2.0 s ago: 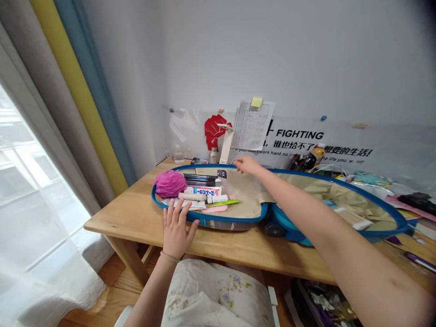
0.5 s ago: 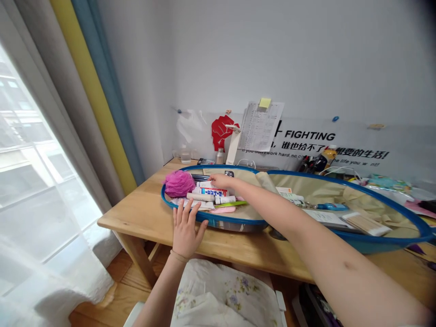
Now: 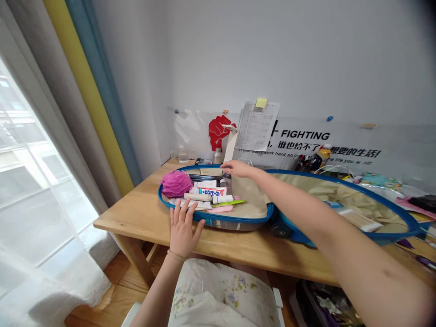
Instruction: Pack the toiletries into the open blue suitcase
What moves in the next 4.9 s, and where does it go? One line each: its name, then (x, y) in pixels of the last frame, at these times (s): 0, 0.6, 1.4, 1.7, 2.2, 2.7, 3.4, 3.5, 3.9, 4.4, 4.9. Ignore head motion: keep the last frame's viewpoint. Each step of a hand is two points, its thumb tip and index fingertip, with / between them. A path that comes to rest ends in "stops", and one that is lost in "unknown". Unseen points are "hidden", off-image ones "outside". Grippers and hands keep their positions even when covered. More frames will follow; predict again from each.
long white box: (318, 215) (318, 215) (307, 175) (227, 163) (191, 171) (193, 172) (197, 172) stops
long black cylindrical bottle: hidden hidden hidden hidden hidden hidden hidden hidden (332, 197) (203, 201) (201, 205)
right hand: (224, 171)/(220, 168) (311, 207)/(304, 204) (321, 184)/(307, 170) (238, 170)/(234, 158) (200, 174)/(197, 166) (200, 170)/(200, 164) (316, 223)/(310, 219) (319, 234)/(311, 228) (314, 200)/(303, 193) (199, 206)/(201, 195) (215, 190)/(204, 188)

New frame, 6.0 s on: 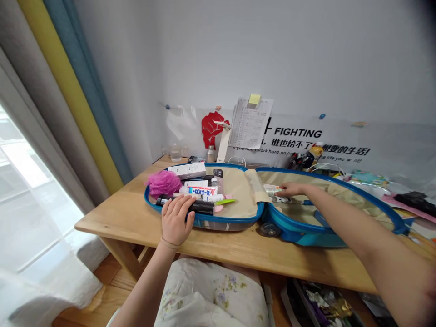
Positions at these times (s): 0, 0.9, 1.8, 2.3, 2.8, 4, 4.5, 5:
white bottle with green label: (275, 190) (215, 177) (196, 182) stops
white printed tube: (281, 200) (281, 200) (281, 200) (280, 199) (283, 172) (206, 191) stops
small blue bottle: (308, 203) (308, 203) (308, 203) (308, 203) (308, 203) hidden (307, 202) (300, 175)
right hand: (273, 195)/(279, 193) (221, 179)/(221, 176) (255, 158)/(254, 160) (280, 203)/(277, 199) (279, 177)/(278, 176) (245, 163)/(242, 163) (298, 181)/(300, 178) (297, 170)/(298, 171)

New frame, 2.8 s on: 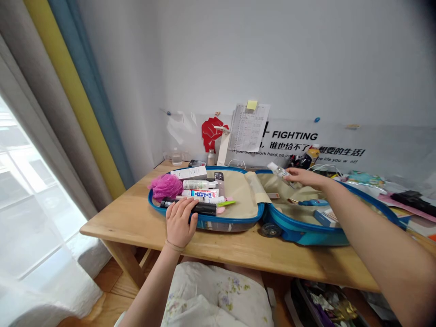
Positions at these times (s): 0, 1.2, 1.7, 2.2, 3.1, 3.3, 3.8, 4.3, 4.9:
white printed tube: (281, 174) (209, 193) stops
small blue bottle: (313, 203) hidden (305, 202) (298, 176) (193, 193) stops
small white packet with orange mark: (273, 195) (273, 195) (273, 195) (273, 195) (273, 195) (273, 195) (273, 195) (271, 190) (229, 181)
right hand: (277, 178)/(277, 177) (245, 165)/(241, 166) (296, 182)/(298, 179) (295, 171)/(296, 172) (206, 201)/(197, 189) (212, 202)/(201, 193) (263, 180)/(260, 178) (270, 189)/(271, 186) (232, 185)/(234, 183)

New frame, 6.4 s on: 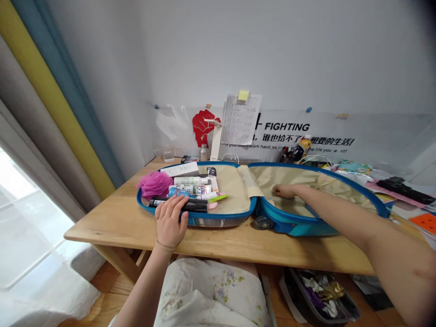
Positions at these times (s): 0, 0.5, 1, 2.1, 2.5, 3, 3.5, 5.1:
small brown clip: (275, 193) (238, 171) hidden (223, 183) (224, 185) (227, 173) (227, 181) (223, 187)
right hand: (271, 194)/(272, 194) (243, 171)/(241, 168) unknown

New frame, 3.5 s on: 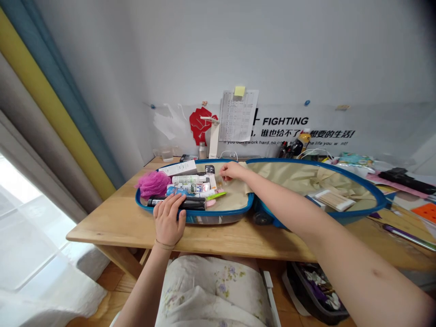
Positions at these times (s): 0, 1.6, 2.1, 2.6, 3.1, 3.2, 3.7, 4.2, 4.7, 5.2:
long black cylindrical bottle: (179, 203) (180, 204) (177, 204) (176, 205) (171, 205) (171, 205) (171, 205) (174, 207) (168, 207) (167, 208)
pack of cotton swabs: (334, 199) (334, 199) (337, 200) (294, 165) (218, 179) (218, 179) (218, 184) stops
white and blue box: (315, 201) (315, 201) (315, 201) (315, 201) (315, 201) (315, 201) (315, 201) (322, 202) (319, 192) (218, 167)
right hand: (216, 173)/(220, 176) (222, 172)/(222, 164) (298, 183)/(312, 181) (287, 173)/(290, 157) (224, 191)/(217, 180) (224, 191)/(218, 181) (264, 160)/(263, 158) (332, 201)/(322, 192) (328, 196)/(320, 186) (231, 170)/(238, 159)

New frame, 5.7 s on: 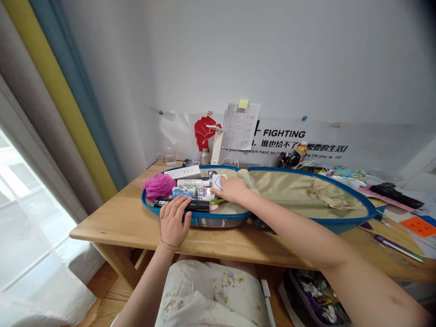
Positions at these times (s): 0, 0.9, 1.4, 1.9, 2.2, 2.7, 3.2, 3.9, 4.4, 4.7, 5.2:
blue suitcase: (255, 202) (255, 202) (256, 201) (246, 200) (226, 200) (190, 197) (184, 196) stops
long black cylindrical bottle: (184, 206) (185, 205) (121, 197) stops
white and blue box: (219, 183) (220, 187) (215, 186) (215, 186) (215, 186) (215, 186) (215, 186) (169, 177) (253, 201) (266, 214) (270, 213)
left hand: (188, 211)/(191, 198) (187, 210)/(190, 196) (229, 218)/(228, 208) (214, 215)/(213, 213) (189, 216)/(190, 211) (149, 213)/(150, 208) (145, 191)/(145, 188) (158, 181)/(148, 173) (243, 209)/(245, 192) (260, 228)/(258, 205) (263, 218)/(260, 203)
right hand: (209, 188)/(222, 180) (222, 182)/(228, 171) (308, 222)/(307, 215) (299, 229)/(300, 220) (277, 229)/(278, 223) (233, 223)/(236, 222) (282, 220)/(277, 204) (302, 222)/(295, 204) stops

